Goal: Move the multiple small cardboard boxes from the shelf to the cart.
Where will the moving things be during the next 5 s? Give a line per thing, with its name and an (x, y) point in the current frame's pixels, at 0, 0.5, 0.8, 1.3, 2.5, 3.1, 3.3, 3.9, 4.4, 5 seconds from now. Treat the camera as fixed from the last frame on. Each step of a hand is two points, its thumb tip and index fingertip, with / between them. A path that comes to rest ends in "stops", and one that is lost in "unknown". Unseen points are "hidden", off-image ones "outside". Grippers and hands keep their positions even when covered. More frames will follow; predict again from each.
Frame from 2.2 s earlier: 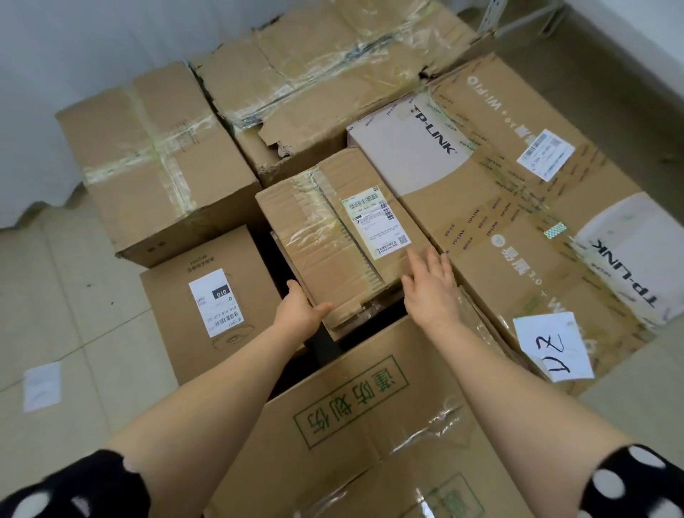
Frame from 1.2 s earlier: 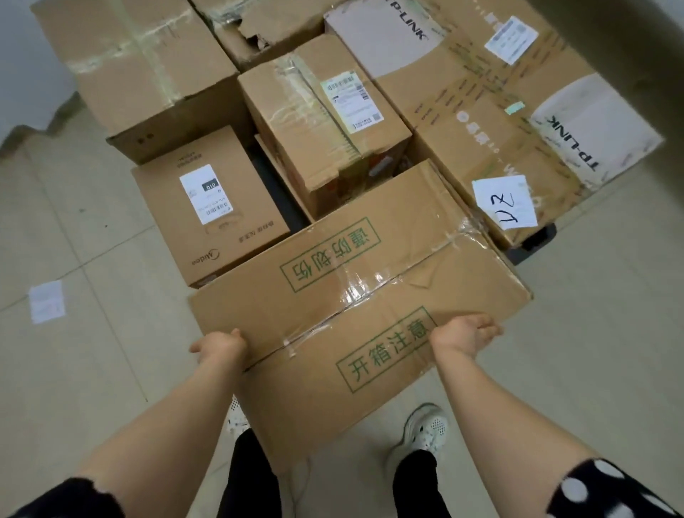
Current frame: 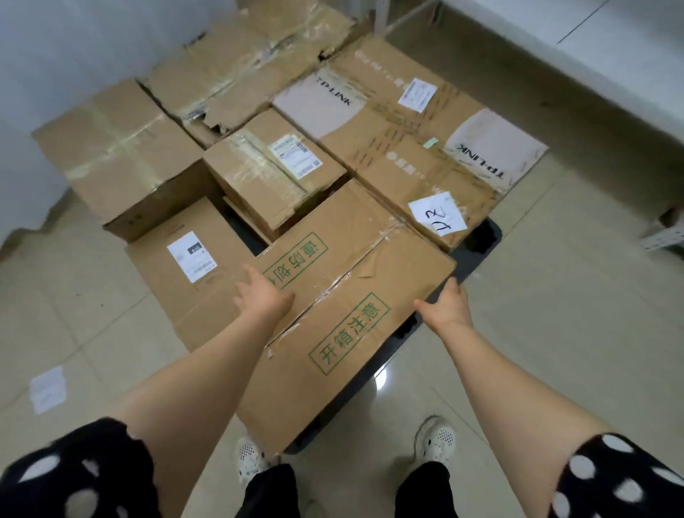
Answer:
left hand: (289, 298)/(247, 275) outside/(672, 114) outside unknown
right hand: (416, 301)/(449, 282) outside outside unknown

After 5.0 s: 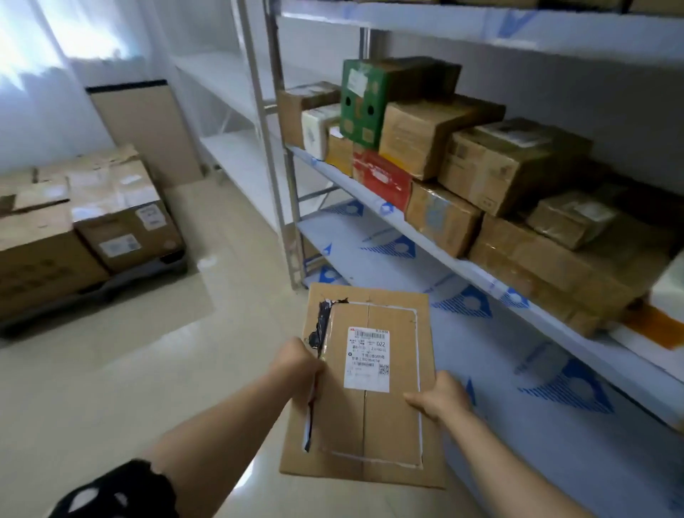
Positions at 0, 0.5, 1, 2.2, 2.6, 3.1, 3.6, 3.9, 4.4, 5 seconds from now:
cardboard box with white outline and black tape: (366, 379) (144, 285) outside outside outside outside outside outside outside outside
left hand: (319, 361)/(308, 358) (64, 279)/(44, 277) outside outside outside outside outside outside outside outside
right hand: (404, 397)/(416, 391) (165, 288)/(188, 276) (28, 233)/(35, 223) outside outside outside outside outside outside/(2, 201) outside

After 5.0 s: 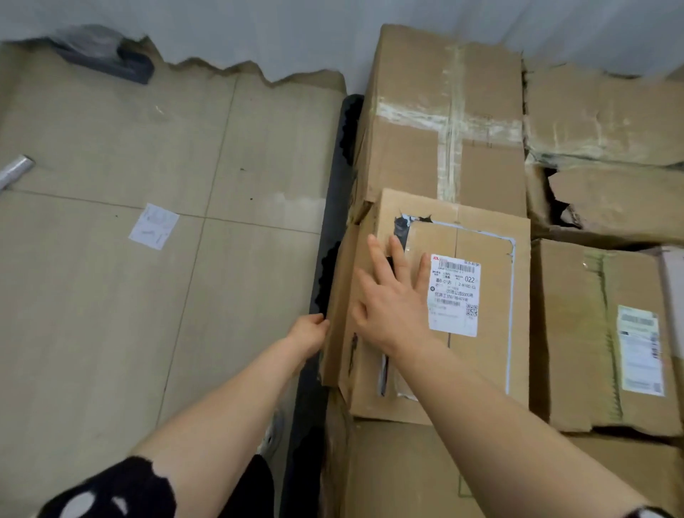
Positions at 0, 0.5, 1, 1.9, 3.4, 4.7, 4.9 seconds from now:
flat brown Midea box: (339, 304) (340, 305) (360, 307) hidden hidden hidden hidden
cardboard box with white outline and black tape: (444, 310) (443, 311) (474, 322) (469, 330) hidden hidden hidden
left hand: (327, 320)/(318, 314) (335, 306)/(338, 315) (360, 293)/(355, 304) (399, 336)/(385, 312) unknown
right hand: (359, 294)/(357, 265) (357, 302)/(359, 268) (393, 293)/(419, 249) (459, 347)/(522, 330) unknown

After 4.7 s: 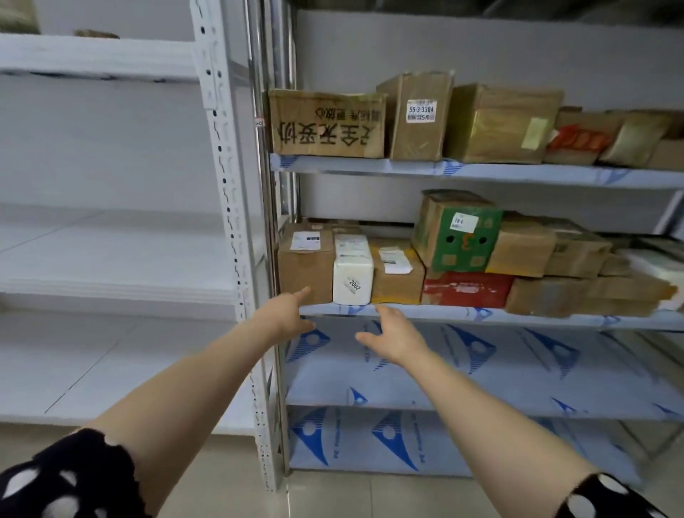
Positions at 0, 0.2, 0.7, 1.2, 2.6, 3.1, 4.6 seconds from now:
small brown box with red sticker: (306, 262) (306, 262) (313, 255) (311, 255) (331, 298) (292, 383) hidden
left hand: (314, 323)/(308, 282) (317, 284)/(306, 252) (297, 246)/(292, 253) (295, 241)/(283, 249) (327, 324)/(308, 315) (294, 430)/(276, 417) unknown
right hand: (355, 331)/(374, 306) (355, 291)/(367, 271) (344, 252)/(341, 244) (331, 255)/(325, 252) (360, 313)/(357, 303) (334, 397)/(328, 381) unknown

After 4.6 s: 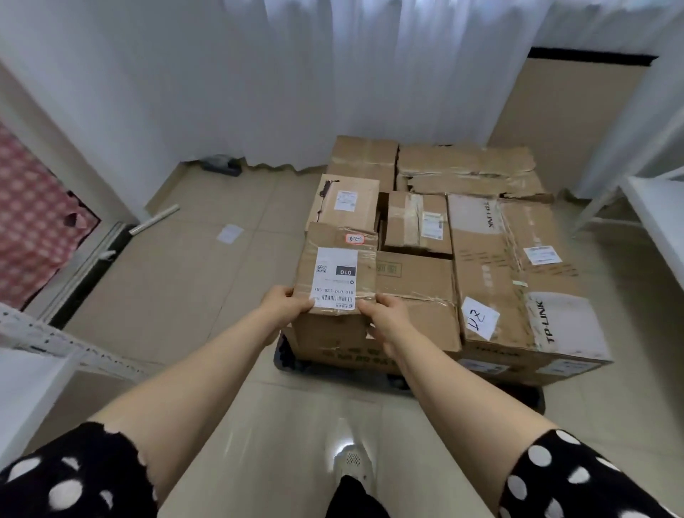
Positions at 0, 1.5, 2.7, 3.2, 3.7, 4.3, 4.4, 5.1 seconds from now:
small brown box with red sticker: (337, 272) (310, 270) hidden hidden hidden hidden hidden hidden
left hand: (313, 304)/(311, 293) (284, 278)/(282, 265) unknown
right hand: (355, 301)/(363, 294) (314, 283)/(330, 280) unknown

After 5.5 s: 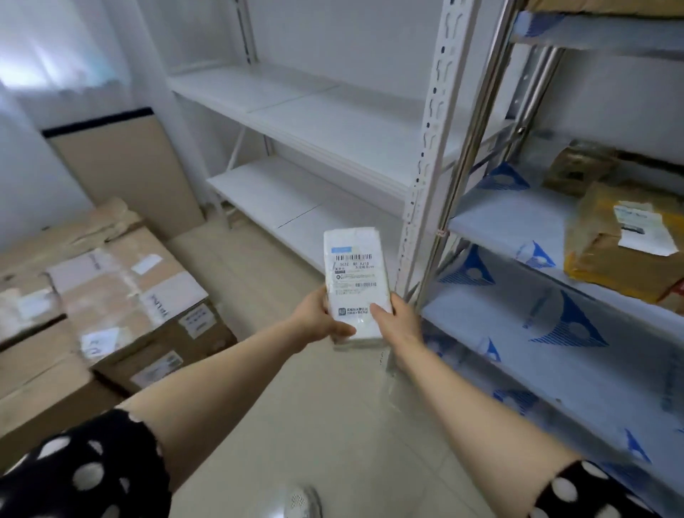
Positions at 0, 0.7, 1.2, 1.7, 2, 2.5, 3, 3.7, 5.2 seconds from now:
white foam box: (357, 284) (14, 349) outside outside outside outside outside outside hidden
left hand: (351, 335)/(349, 295) outside outside outside outside outside outside outside (218, 293)/(235, 244)
right hand: (372, 305)/(372, 296) outside/(20, 350) outside outside outside outside outside outside (244, 309)/(283, 308)

